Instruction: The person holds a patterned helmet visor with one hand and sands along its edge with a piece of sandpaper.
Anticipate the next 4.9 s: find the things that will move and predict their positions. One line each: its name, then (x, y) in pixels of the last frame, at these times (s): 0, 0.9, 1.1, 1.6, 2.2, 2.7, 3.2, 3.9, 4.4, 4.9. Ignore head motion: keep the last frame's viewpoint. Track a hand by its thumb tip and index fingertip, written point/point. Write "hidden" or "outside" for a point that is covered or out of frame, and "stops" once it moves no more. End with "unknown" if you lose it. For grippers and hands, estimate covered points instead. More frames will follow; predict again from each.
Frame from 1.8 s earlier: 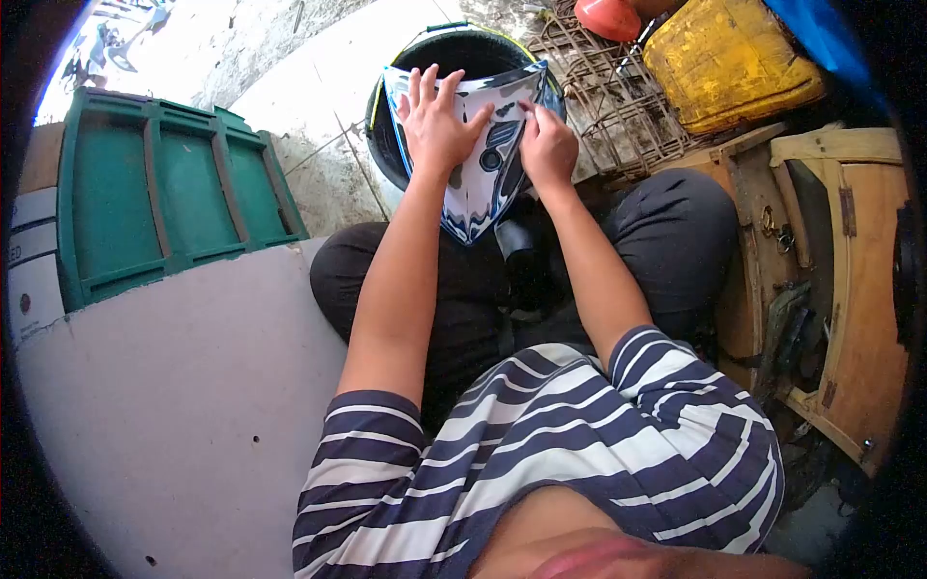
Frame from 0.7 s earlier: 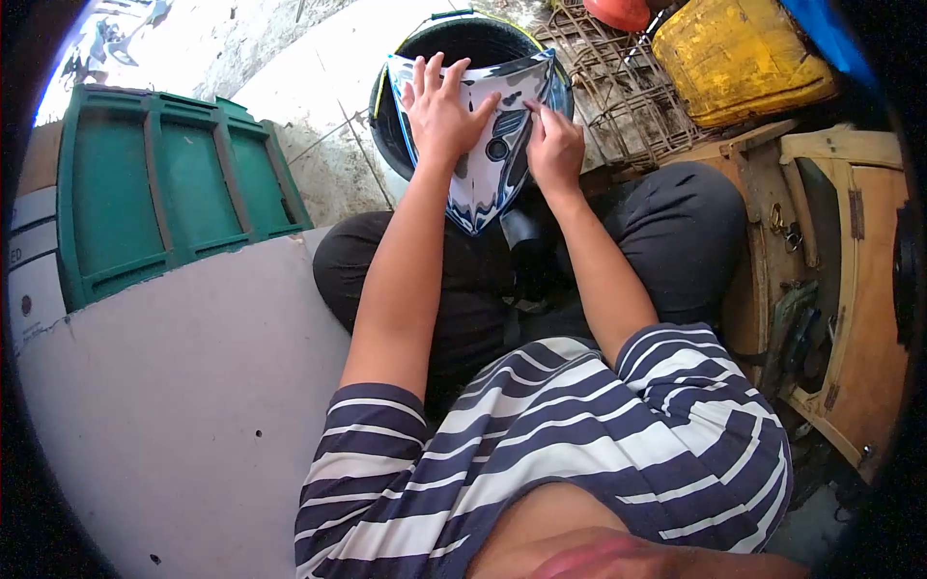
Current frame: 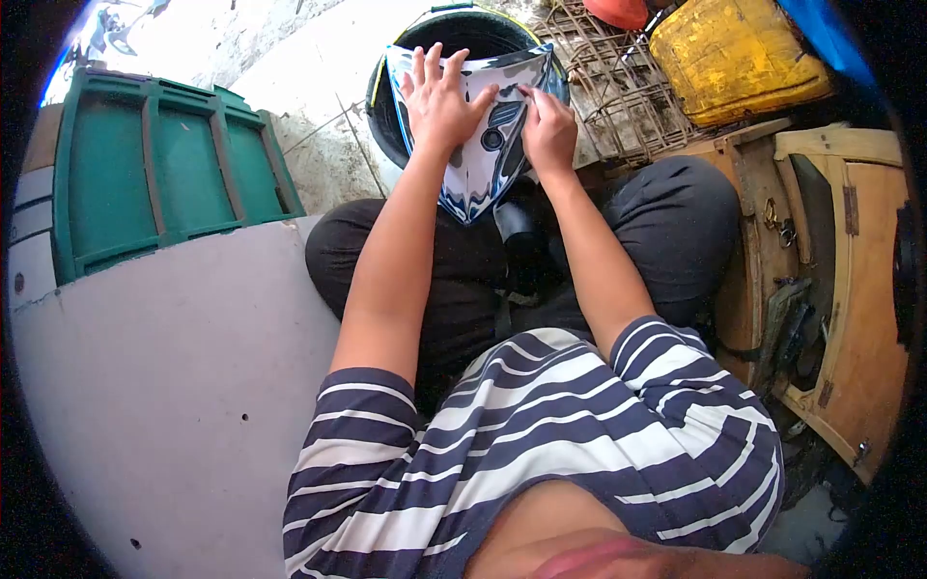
small piece of sandpaper: (524, 91) (514, 88) (524, 90) (528, 95) (516, 94) (507, 97) (513, 98) (522, 98) (535, 85) (541, 82)
right hand: (530, 99)/(527, 90) (524, 97)/(517, 87) (529, 100)/(524, 90) (531, 102)/(522, 91) (524, 103)/(516, 90) (521, 110)/(509, 96) (524, 108)/(516, 97) (525, 112)/(520, 99) (537, 94)/(532, 84) (541, 92)/(539, 84)

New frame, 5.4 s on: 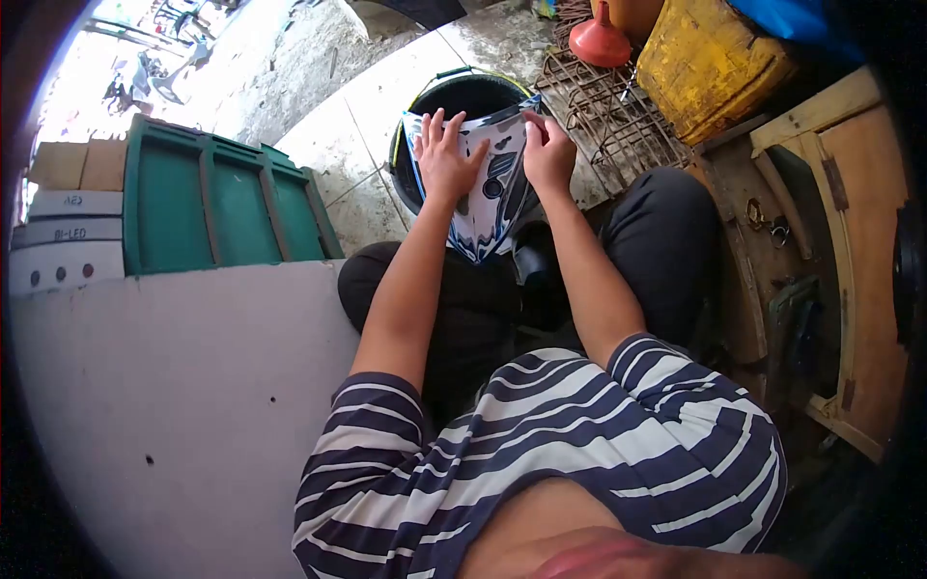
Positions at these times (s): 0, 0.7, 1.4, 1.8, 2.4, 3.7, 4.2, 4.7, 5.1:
patterned helmet visor: (475, 179) (476, 202) (467, 175) (470, 185) (471, 203) (471, 174) (451, 177) (455, 177) (466, 192)
small piece of sandpaper: (529, 117) (557, 86) (544, 106) (579, 116) (589, 132) (525, 137) (506, 162) (514, 165) (521, 207)
left hand: (487, 142)/(460, 113) (461, 148)/(434, 100) (429, 102)/(409, 71) (461, 136)/(451, 97) (456, 154)/(432, 100) (510, 167)/(483, 117) (480, 189)/(473, 132) (469, 158)/(418, 128) (482, 185)/(442, 142)
right hand: (526, 122)/(525, 117) (552, 93)/(551, 83) (534, 100)/(536, 97) (574, 107)/(576, 98) (572, 137)/(566, 125) (528, 144)/(526, 132) (515, 168)/(509, 159) (514, 168)/(514, 158) (528, 219)/(524, 204)

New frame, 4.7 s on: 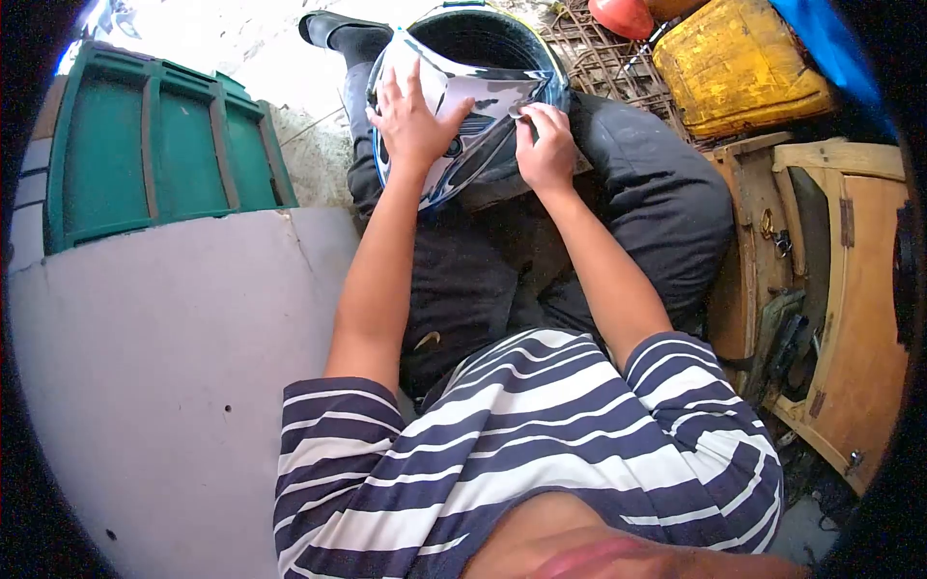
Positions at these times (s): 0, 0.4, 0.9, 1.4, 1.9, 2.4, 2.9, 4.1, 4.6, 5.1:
patterned helmet visor: (450, 120) (462, 140) stops
small piece of sandpaper: (521, 117) (523, 165) (519, 145) (518, 143) (543, 131) (537, 140) (527, 133) (539, 127) (526, 132) (527, 133)
left hand: (471, 101)/(415, 58) (482, 133)/(443, 78) (484, 139)/(442, 80) (483, 138)/(441, 79) stops
right hand: (521, 121)/(523, 110) (529, 180)/(528, 162) (523, 159)/(520, 142) (525, 154)/(522, 138) (539, 139)/(540, 129) (534, 143)/(536, 132) (527, 138)/(526, 132) (540, 131)/(539, 127) (531, 135)/(529, 129) (526, 139)/(522, 131)

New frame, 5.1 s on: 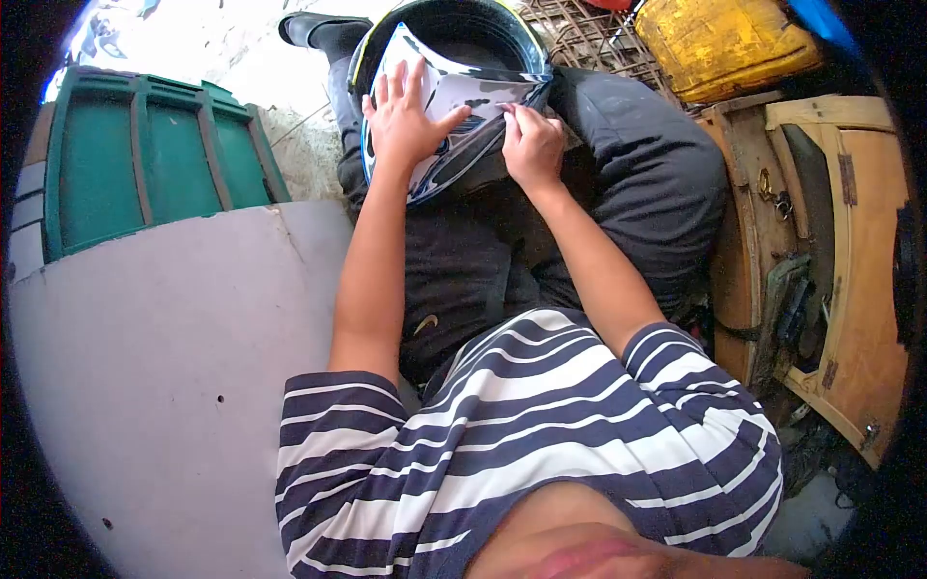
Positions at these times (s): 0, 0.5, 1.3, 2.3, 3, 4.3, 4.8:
small piece of sandpaper: (508, 109) (516, 106) (519, 102) stops
right hand: (508, 114)/(503, 107) (515, 109)/(515, 108) (519, 105)/(516, 98) stops

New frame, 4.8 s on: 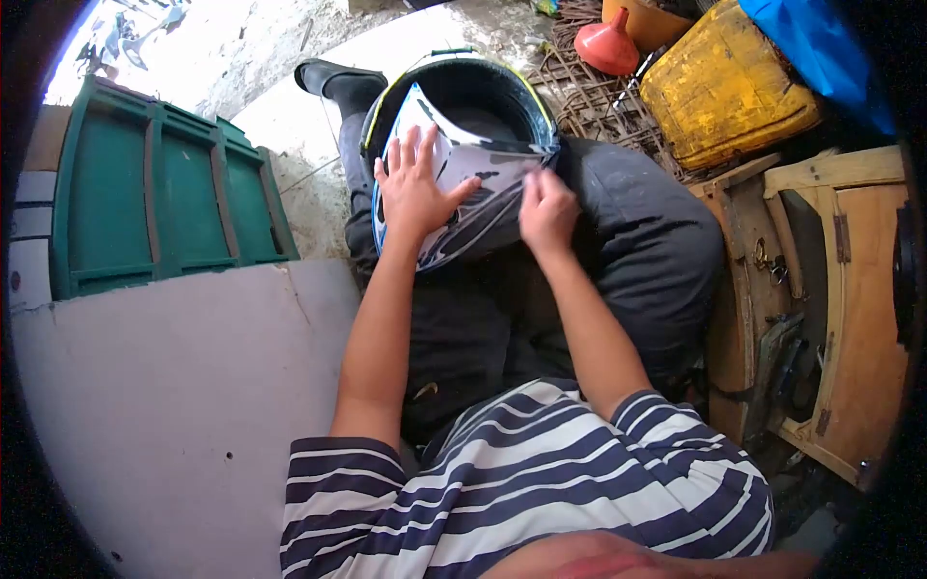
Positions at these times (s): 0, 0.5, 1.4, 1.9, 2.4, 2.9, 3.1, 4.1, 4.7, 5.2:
small piece of sandpaper: (532, 174) (507, 189) (518, 179) (517, 179) (521, 180) (532, 173) (539, 171) (513, 182) stops
right hand: (530, 178)/(530, 176) (508, 195)/(503, 188) (524, 179)/(523, 177) (521, 179)/(519, 176) (516, 184)/(514, 176) (528, 175)/(525, 170) (530, 176)/(527, 172) (513, 184)/(509, 178) (527, 181)/(522, 172) (517, 185)/(513, 178)

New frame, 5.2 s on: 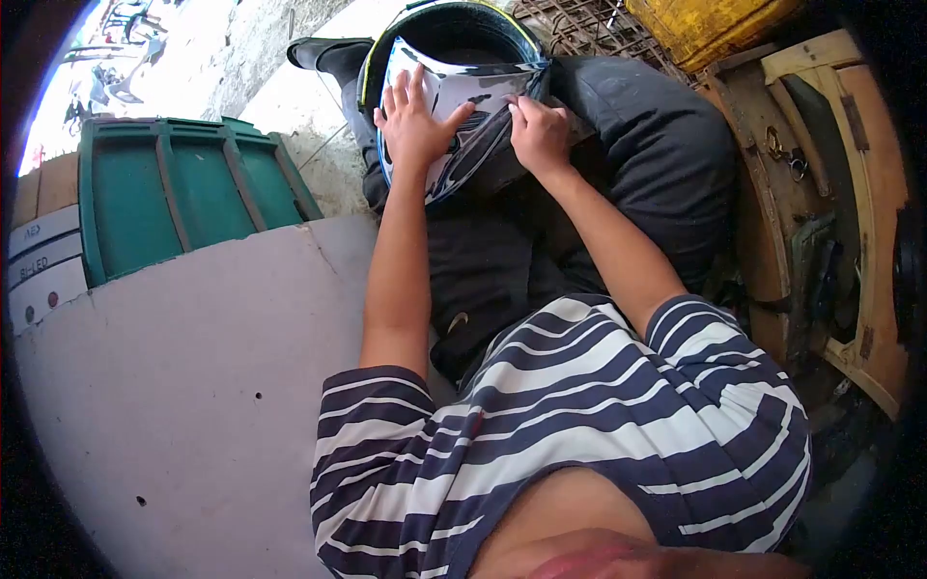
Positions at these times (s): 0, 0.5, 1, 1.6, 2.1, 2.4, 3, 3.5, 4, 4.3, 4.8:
small piece of sandpaper: (513, 101) (507, 103) (511, 99) (505, 104) (511, 97) (508, 104) (506, 104) (523, 90) (532, 85) (528, 89) (504, 105)
right hand: (512, 107)/(507, 102) (507, 106)/(501, 103) (510, 104)/(507, 100) (507, 107)/(501, 102) (515, 100)/(509, 98) (513, 106)/(503, 102) (511, 107)/(500, 102) (524, 96)/(515, 92) (535, 87)/(526, 81) (527, 91)/(522, 86) (507, 113)/(499, 107)

